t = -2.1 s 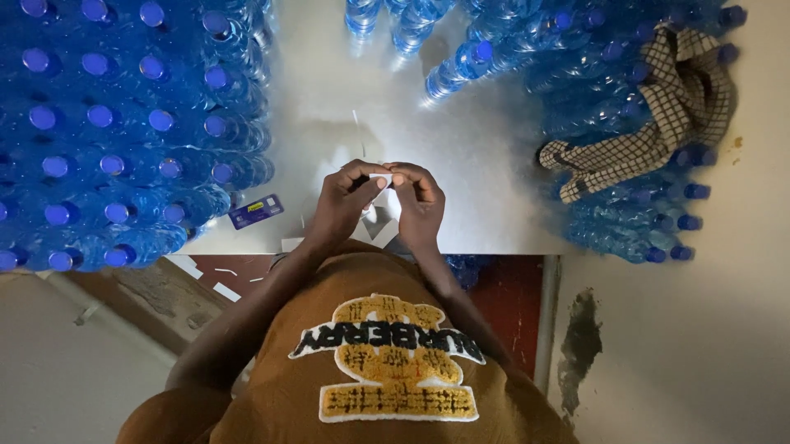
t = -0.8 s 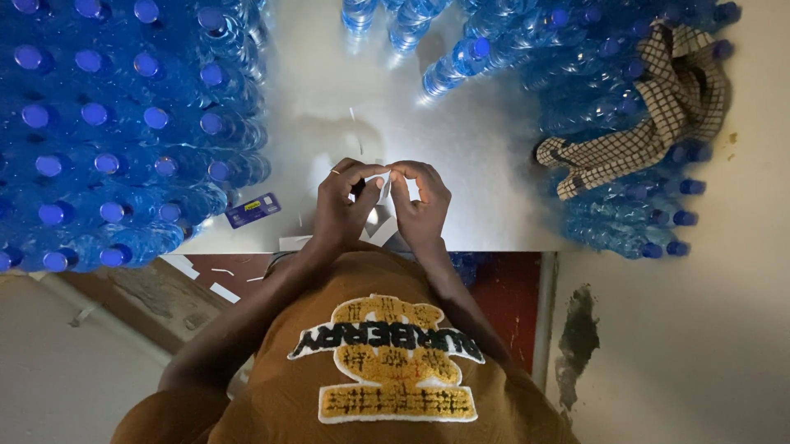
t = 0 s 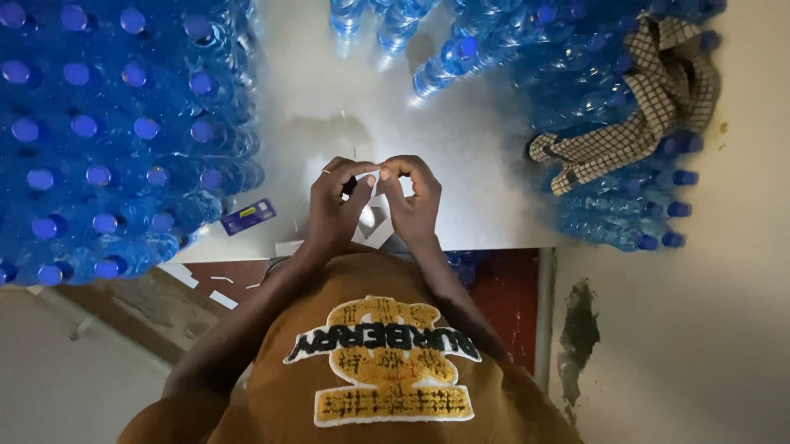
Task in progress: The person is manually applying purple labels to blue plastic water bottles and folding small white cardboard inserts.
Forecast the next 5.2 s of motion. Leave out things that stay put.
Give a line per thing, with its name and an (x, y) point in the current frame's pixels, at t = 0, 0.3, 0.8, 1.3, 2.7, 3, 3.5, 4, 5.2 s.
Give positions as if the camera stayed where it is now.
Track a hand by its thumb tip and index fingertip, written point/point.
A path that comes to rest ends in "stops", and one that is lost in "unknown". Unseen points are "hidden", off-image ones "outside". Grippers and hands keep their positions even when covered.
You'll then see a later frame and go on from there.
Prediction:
purple bottle label: (369, 179) (369, 178) (360, 172) (362, 124) (348, 180) (342, 178) (338, 173) (339, 175) (353, 173)
blue plastic water bottle: (347, 17) (347, 17) (347, 17) (347, 17) (335, 137) (333, 142) (333, 142) (334, 144) (339, 149)
left hand: (370, 174)/(379, 164) (365, 175)/(375, 165) (338, 153)/(341, 145) (373, 156)/(369, 139) (337, 134)/(327, 144) (334, 173)/(325, 175) (329, 167)/(326, 176) (333, 165)/(328, 173) (329, 186)/(325, 158)
right hand: (383, 167)/(384, 166) (395, 165)/(389, 169) (427, 156)/(418, 161) (391, 161)/(389, 163) (363, 172)/(367, 174) (356, 172)/(360, 174) (352, 166)/(357, 169) (352, 167)/(358, 170) (354, 162)/(345, 166)

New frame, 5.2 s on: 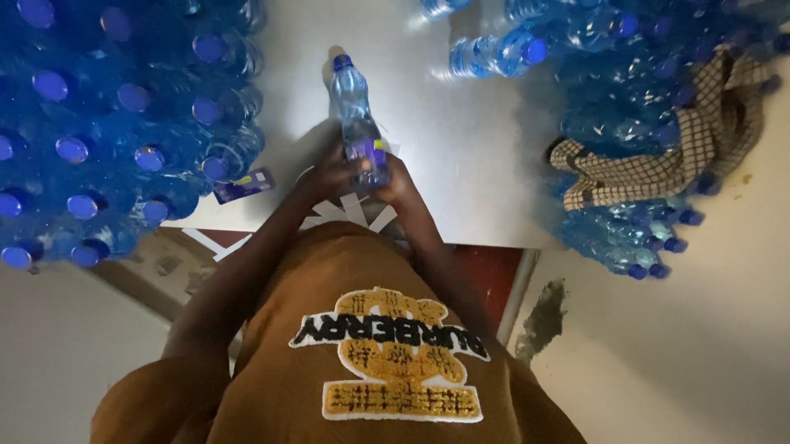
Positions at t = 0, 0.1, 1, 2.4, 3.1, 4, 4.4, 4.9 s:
blue plastic water bottle: (358, 121) (359, 120) outside hidden hidden hidden hidden hidden
purple bottle label: hidden hidden hidden (301, 183) (370, 177) (329, 184) (357, 199) (371, 197)
stack of purple labels: (243, 186) (243, 186) (246, 188) hidden (291, 197) stops
left hand: (344, 166)/(342, 131) (381, 180)/(368, 129) (259, 205)/(266, 205) (296, 180)/(289, 176) (367, 171)/(364, 163) (312, 174)/(306, 164) (358, 180)/(353, 167) (363, 189)/(358, 181)
right hand: (374, 141)/(362, 140) (385, 132)/(377, 125) outside (307, 170)/(297, 169) (376, 178)/(376, 161) (330, 179)/(336, 172) (377, 189)/(373, 189) (391, 192)/(388, 195)

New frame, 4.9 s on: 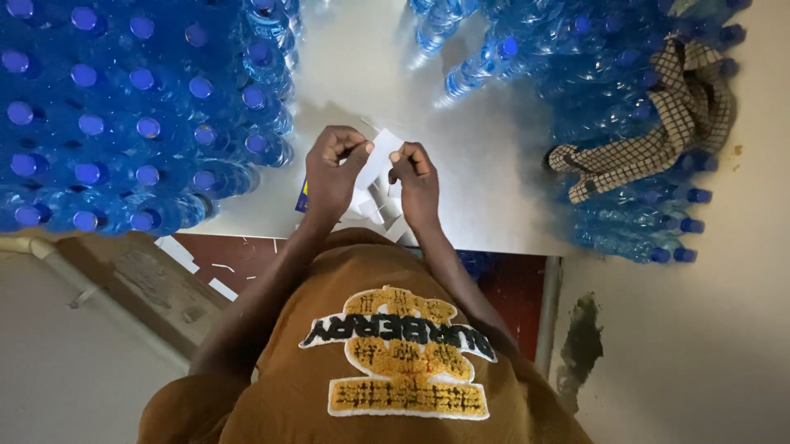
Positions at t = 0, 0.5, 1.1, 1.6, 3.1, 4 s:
purple bottle label: (377, 158) (396, 169) (382, 171) (383, 170) (413, 161) (432, 164)
left hand: (369, 144)/(365, 139) (388, 163)/(394, 164) (372, 149)/(377, 152) (378, 147)/(378, 146) (420, 163)/(416, 147) (405, 151)/(411, 151)
right hand: (394, 155)/(392, 161) (406, 159)/(397, 156) (399, 164)/(396, 167) (394, 157)/(393, 157) (446, 160)/(442, 165) (460, 164)/(449, 161)

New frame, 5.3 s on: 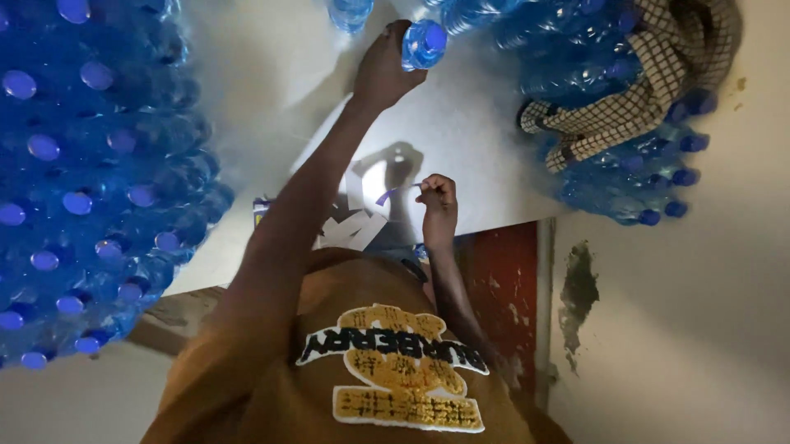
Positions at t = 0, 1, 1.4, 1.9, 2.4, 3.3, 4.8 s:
blue plastic water bottle: (417, 49) (331, 131) (331, 131) (329, 132) (319, 135) (336, 136) hidden
purple bottle label: (395, 191) (332, 173) (333, 171) (331, 168) (320, 170) (348, 158) hidden
left hand: (424, 69)/(414, 32) (325, 166)/(316, 163) (322, 166)/(315, 167) (319, 161)/(315, 162) (314, 157)/(312, 155) (355, 163)/(338, 134) (249, 247)/(244, 255)
right hand: (424, 187)/(424, 184) (350, 164)/(359, 167) (353, 157)/(358, 166) (346, 156)/(351, 164) (339, 153)/(338, 157) (359, 142)/(335, 153) (280, 168)/(282, 158)

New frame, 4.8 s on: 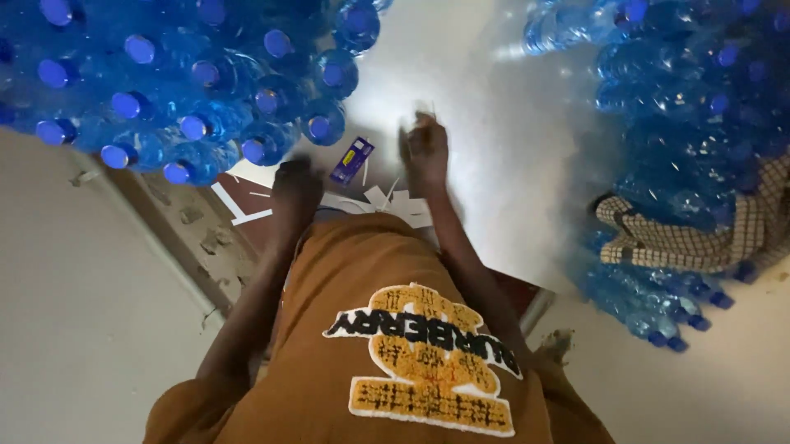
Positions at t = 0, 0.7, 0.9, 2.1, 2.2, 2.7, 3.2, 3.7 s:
purple bottle label: hidden (362, 157) (366, 147) (448, 167) (448, 169) (495, 184) (498, 199) (483, 183)
left hand: (323, 169)/(313, 173) (356, 161)/(346, 144) (364, 160)/(354, 147) (448, 181)/(437, 171) (448, 174)/(438, 170) (440, 182)/(438, 161) (494, 198)/(499, 193) (465, 138)/(470, 135)
right hand: (413, 120)/(416, 113) (378, 151)/(376, 142) (370, 158)/(374, 134) (447, 173)/(443, 179) (450, 173)/(444, 181) (506, 199)/(506, 196) (503, 202)/(503, 190) (500, 198)/(493, 192)

